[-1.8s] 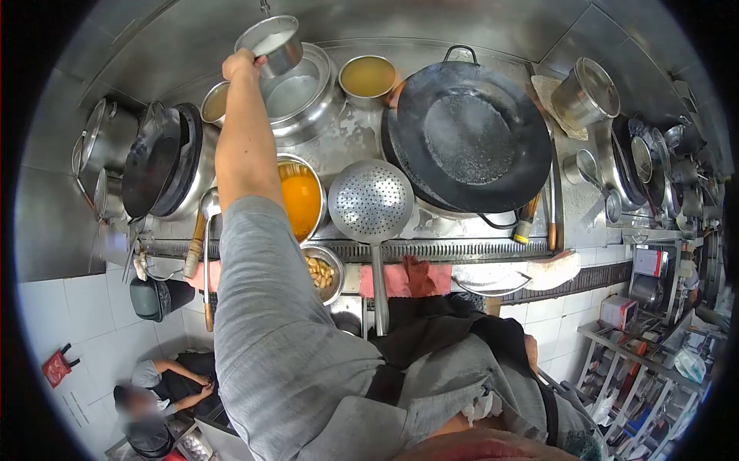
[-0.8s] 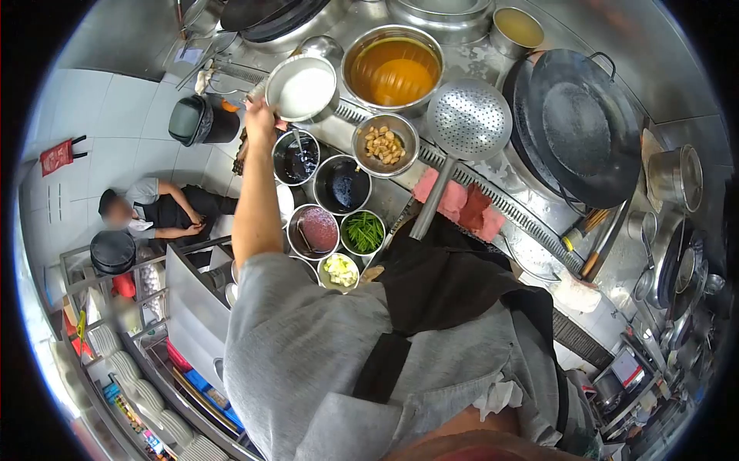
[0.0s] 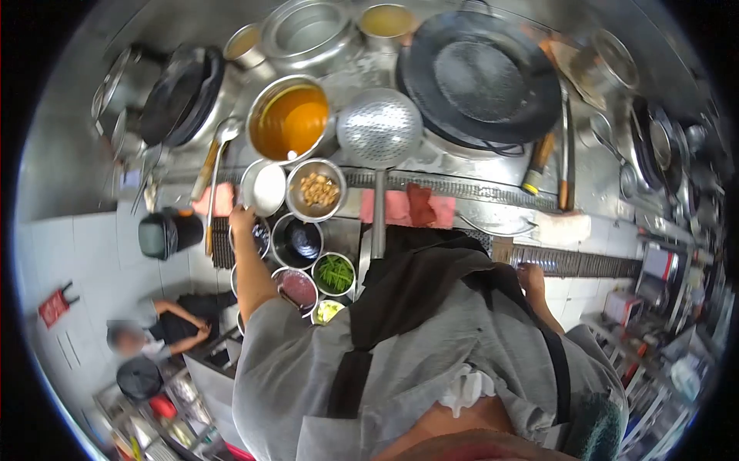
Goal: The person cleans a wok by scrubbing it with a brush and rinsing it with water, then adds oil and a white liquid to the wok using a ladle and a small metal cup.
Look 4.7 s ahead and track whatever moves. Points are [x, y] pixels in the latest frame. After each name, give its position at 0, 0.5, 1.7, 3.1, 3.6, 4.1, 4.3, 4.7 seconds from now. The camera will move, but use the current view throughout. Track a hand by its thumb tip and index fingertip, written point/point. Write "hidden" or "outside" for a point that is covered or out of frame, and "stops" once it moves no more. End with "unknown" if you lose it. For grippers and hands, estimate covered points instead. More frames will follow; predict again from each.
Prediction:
bamboo wok brush with yellow band: [538, 164] [538, 164] [538, 164] [538, 164] [538, 164] [548, 163] [555, 187] [509, 221]
left hand: [253, 206]/[246, 209] [242, 191]/[227, 189] [442, 255]/[432, 257] [406, 275]/[403, 272] [409, 294]/[406, 292] [414, 344]/[411, 345] [423, 316]/[419, 310] [424, 305]/[419, 300]
right hand: [521, 269]/[519, 266] [529, 272]/[527, 282] [570, 271]/[571, 282] [532, 312]/[531, 314] [557, 192]/[563, 184] [545, 180]/[556, 166] [565, 212]/[566, 185] [542, 234]/[521, 215]

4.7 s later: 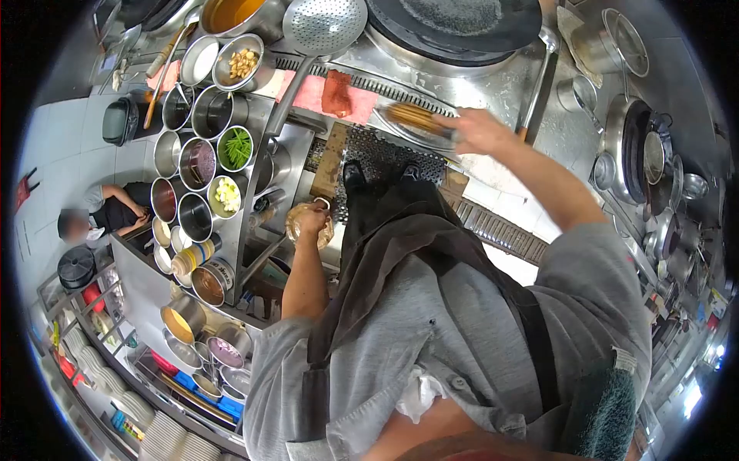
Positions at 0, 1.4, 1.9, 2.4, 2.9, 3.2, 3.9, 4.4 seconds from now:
bamboo wok brush with yellow band: [425, 122] [474, 132] [524, 102] [512, 112] stops
left hand: [327, 212]/[325, 206] [332, 229]/[329, 222] [314, 226]/[315, 226] [327, 198]/[329, 192] [333, 190]/[330, 185] [325, 217]/[322, 217] [342, 170]/[340, 170] [281, 212]/[277, 212]
right hand: [464, 150]/[441, 119] [514, 150]/[484, 128] [523, 118]/[535, 110] [544, 166]/[545, 167] [631, 102]/[630, 99] [643, 149]/[651, 144] [501, 221]/[502, 223] [566, 157]/[563, 156]

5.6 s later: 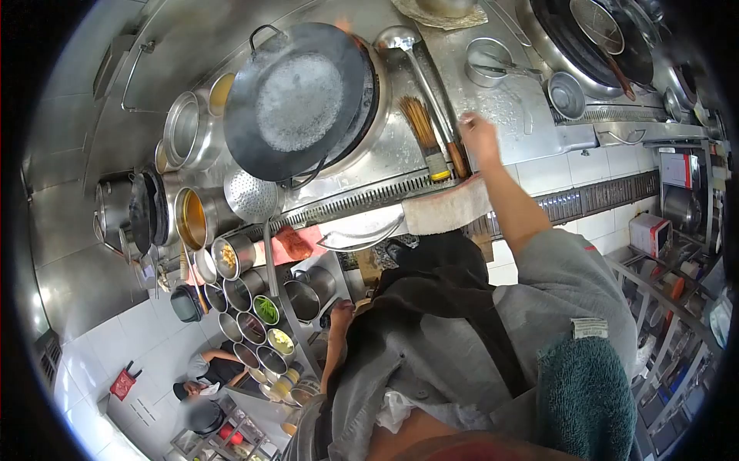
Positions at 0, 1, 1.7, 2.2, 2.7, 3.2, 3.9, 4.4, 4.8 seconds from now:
bamboo wok brush with yellow band: [426, 139] [443, 72] [441, 73] [489, 157] [464, 140] [423, 148] stops
dark red cloth: [294, 244] [294, 244] [294, 244] [294, 244] [294, 244] [294, 244] [294, 244] [289, 241] [265, 241]
left hand: [355, 309]/[352, 303] [352, 306]/[351, 304] [357, 303]/[355, 300] [349, 296]/[349, 291] [341, 304]/[343, 305] [345, 304]/[345, 302] [325, 277]/[323, 277] [296, 245]/[283, 239] [267, 244]/[265, 228]
right hand: [465, 123]/[469, 117] [431, 75]/[451, 73] [440, 78]/[451, 66] [479, 173]/[495, 151] [459, 157]/[475, 132] [445, 143]/[454, 134] [488, 83]/[491, 77] [461, 245]/[460, 229] [489, 269]/[494, 260]

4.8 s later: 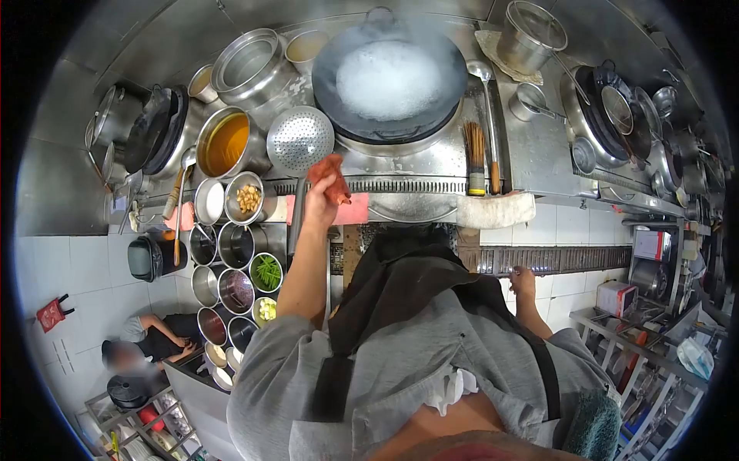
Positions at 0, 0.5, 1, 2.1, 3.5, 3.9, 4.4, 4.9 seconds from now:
dark red cloth: [330, 179] [385, 141] [354, 132] [345, 159] [428, 81] [385, 65] [317, 145] [374, 135]
large black wok: [389, 78] [389, 80] [382, 79] [392, 98] [424, 87] [404, 88] [357, 91] [388, 77]
left hand: [335, 180]/[335, 166] [377, 128]/[387, 134] [357, 127]/[359, 123] [349, 151]/[352, 142] [432, 77]/[429, 68] [386, 53]/[370, 29] [318, 138]/[315, 127] [374, 129]/[372, 122]
right hand: [512, 273]/[514, 267] [505, 296]/[507, 288] [510, 291]/[512, 284] [520, 319]/[520, 314] [521, 322]/[521, 317] [527, 307]/[527, 302] [533, 238]/[535, 232] [473, 176]/[484, 177]

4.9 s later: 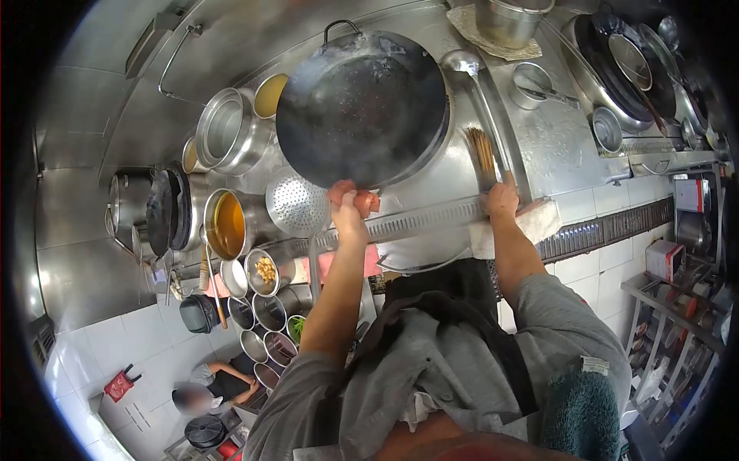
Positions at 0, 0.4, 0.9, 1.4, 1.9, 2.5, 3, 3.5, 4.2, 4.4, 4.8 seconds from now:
bamboo wok brush with yellow band: [485, 165] [490, 205] stops
long steel ladle with wooden handle: [487, 115] [487, 115] [490, 124] [509, 173] [508, 178] [508, 178] [508, 178] [508, 178] [508, 178] hidden hidden
dark red cloth: [356, 198] [356, 197] [360, 198] [334, 246] [341, 266] stops
left hand: [354, 192]/[349, 184] [357, 190]/[353, 181] [356, 189]/[354, 182] [333, 238]/[320, 236] [372, 289]/[358, 291] [476, 262]/[467, 250] [434, 261]/[424, 256] [434, 294]/[436, 285] [413, 340]/[410, 335] [416, 368]/[416, 363] [451, 383]/[452, 378]
right hand: [485, 195]/[497, 192] [491, 215]/[511, 213] [506, 180]/[509, 182] [528, 245]/[541, 247] [554, 292]/[562, 291] [573, 301]/[573, 300] [546, 300]/[544, 294] [449, 301]/[455, 294] [503, 288]/[498, 279] [474, 299]/[469, 291] [408, 328]/[404, 324]

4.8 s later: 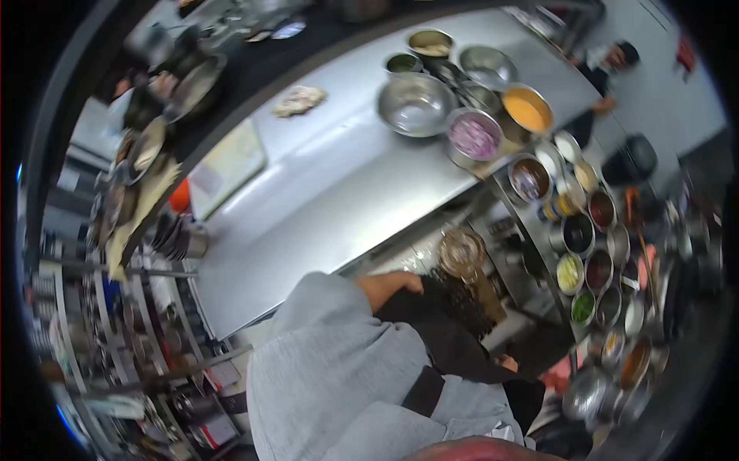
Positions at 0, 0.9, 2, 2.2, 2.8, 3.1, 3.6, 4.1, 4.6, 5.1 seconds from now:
long steel ladle with wooden handle: hidden hidden outside outside outside outside outside [644, 394] [640, 390] [654, 383]
left hand: [420, 297]/[417, 292] [454, 267]/[454, 262] [503, 427]/[510, 428] [482, 440]/[488, 439] outside outside outside [636, 399]/[639, 393] [648, 394]/[647, 393] [656, 380]/[654, 379]
right hand: [494, 360]/[498, 358] [490, 380]/[495, 378] [424, 446]/[413, 444] [428, 444]/[417, 443] outside [393, 455]/[383, 448] [417, 450]/[408, 445] [432, 444]/[419, 439] [440, 432]/[428, 428] [449, 441]/[437, 437]

